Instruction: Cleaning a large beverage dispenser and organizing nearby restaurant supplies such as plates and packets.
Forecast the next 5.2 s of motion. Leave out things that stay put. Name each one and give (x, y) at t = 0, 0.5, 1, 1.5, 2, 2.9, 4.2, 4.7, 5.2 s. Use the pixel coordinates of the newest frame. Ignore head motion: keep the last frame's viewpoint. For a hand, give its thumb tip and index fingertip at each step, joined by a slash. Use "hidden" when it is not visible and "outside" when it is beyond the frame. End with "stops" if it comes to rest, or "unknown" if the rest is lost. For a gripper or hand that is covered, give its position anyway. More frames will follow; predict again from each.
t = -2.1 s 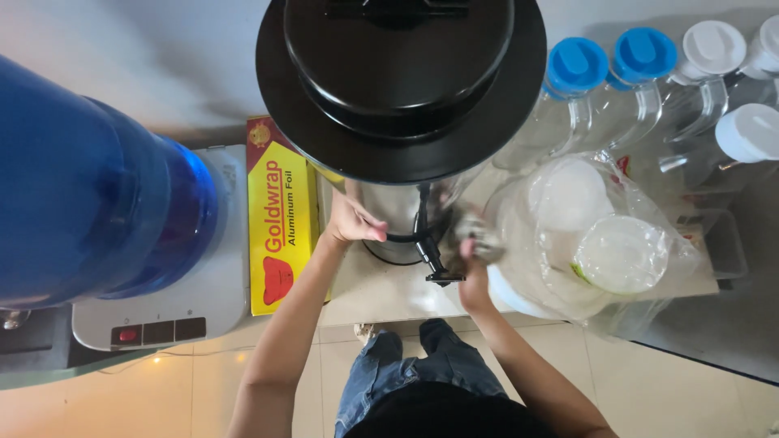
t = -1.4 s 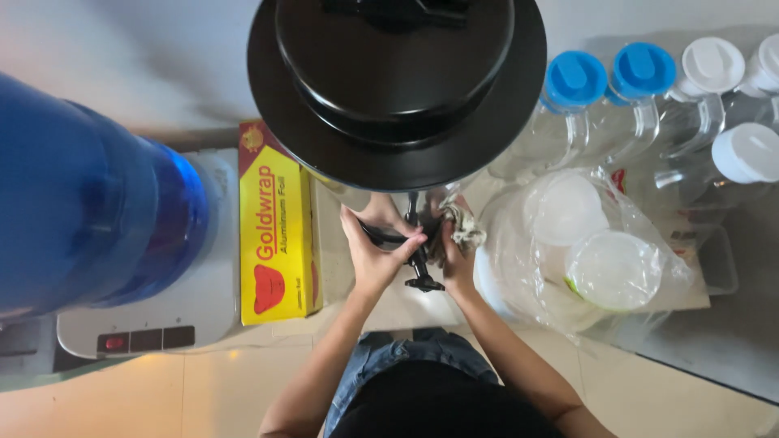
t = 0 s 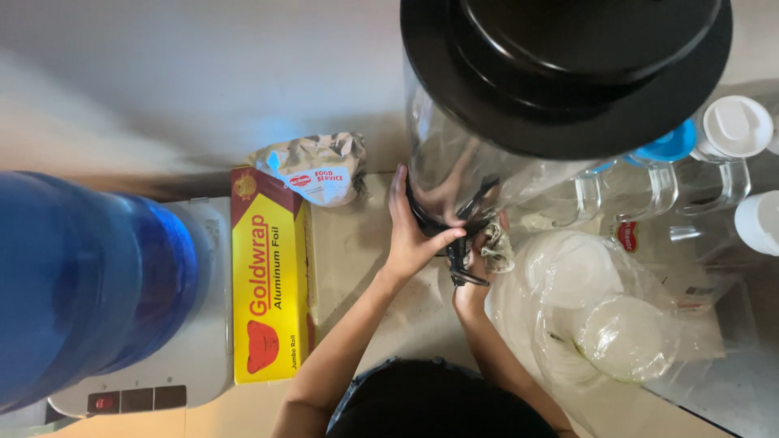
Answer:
clear beverage dispenser with black lid and base: (505, 140) (474, 142) stops
beige cleaning cloth: (493, 247) (471, 278) (415, 321) (399, 330) (438, 311) (391, 290) (279, 325) (282, 292) (278, 344)
left hand: (463, 235)/(399, 171) (398, 295)/(380, 256) (348, 365)/(330, 329) (336, 399)/(323, 365) (400, 354)/(381, 320) (310, 378)/(295, 350) (298, 365)/(303, 366) (309, 359)/(314, 362) (284, 421)/(279, 395)
right hand: (480, 236)/(500, 214) (487, 267)/(483, 255) (431, 311)/(419, 296) (415, 313)/(398, 299) (439, 335)/(434, 300) (380, 324)/(368, 289) (292, 349)/(256, 332) (296, 313)/(263, 295) (296, 367)/(253, 357)

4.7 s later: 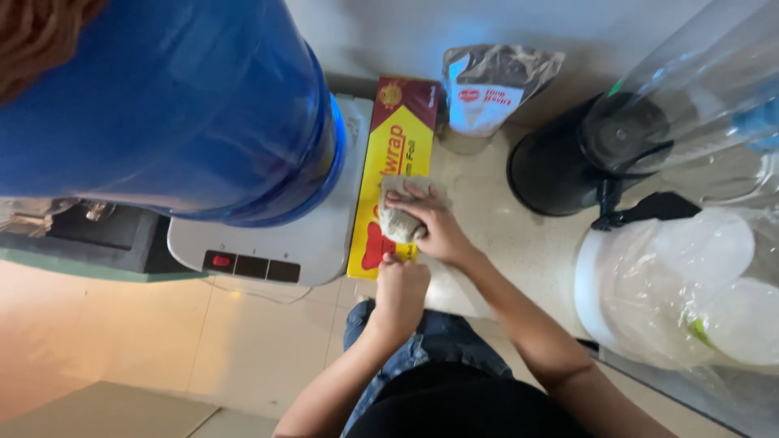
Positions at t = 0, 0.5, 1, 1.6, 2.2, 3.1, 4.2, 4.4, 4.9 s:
beige cleaning cloth: (407, 208) (396, 254) (392, 240) (406, 193) (410, 131) (408, 174) (402, 261) (400, 262) (414, 258)
left hand: (408, 280)/(411, 284) (389, 326)/(385, 302) (381, 315)/(364, 282) (394, 244)/(380, 189) (405, 173)/(385, 137) (384, 214)/(375, 182) (369, 304)/(371, 259) (368, 305)/(371, 260) (391, 313)/(368, 255)
right hand: (411, 232)/(390, 204) (406, 281)/(370, 259) (372, 277)/(364, 236) (390, 252)/(377, 191) (398, 174)/(385, 128) (394, 218)/(376, 178) (382, 300)/(370, 264) (381, 302)/(371, 265) (404, 278)/(441, 239)

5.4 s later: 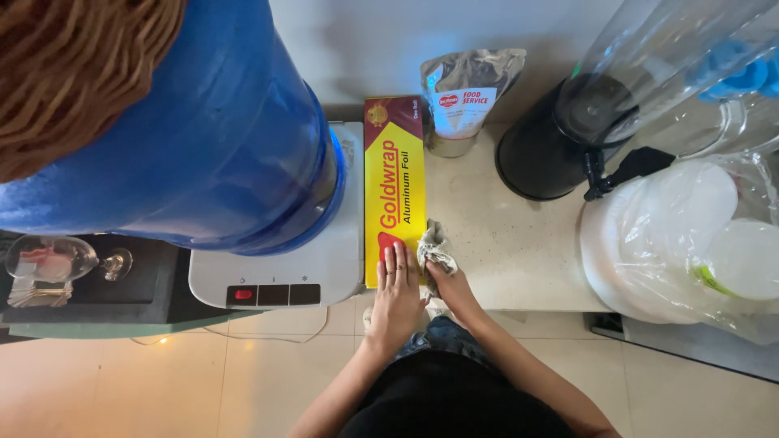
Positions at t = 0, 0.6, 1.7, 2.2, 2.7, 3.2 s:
beige cleaning cloth: (435, 249) (430, 228) (428, 214) (427, 238) (430, 243) (431, 254)
left hand: (427, 300)/(406, 249) (444, 274)/(408, 225) (442, 268)/(396, 222) (424, 305)/(384, 253) (383, 293)/(378, 248) (387, 286)/(381, 245)
right hand: (430, 264)/(425, 263) (425, 239)/(421, 233) (424, 221)/(427, 215) (420, 251)/(425, 238) (420, 258)/(430, 244) (424, 270)/(442, 242)

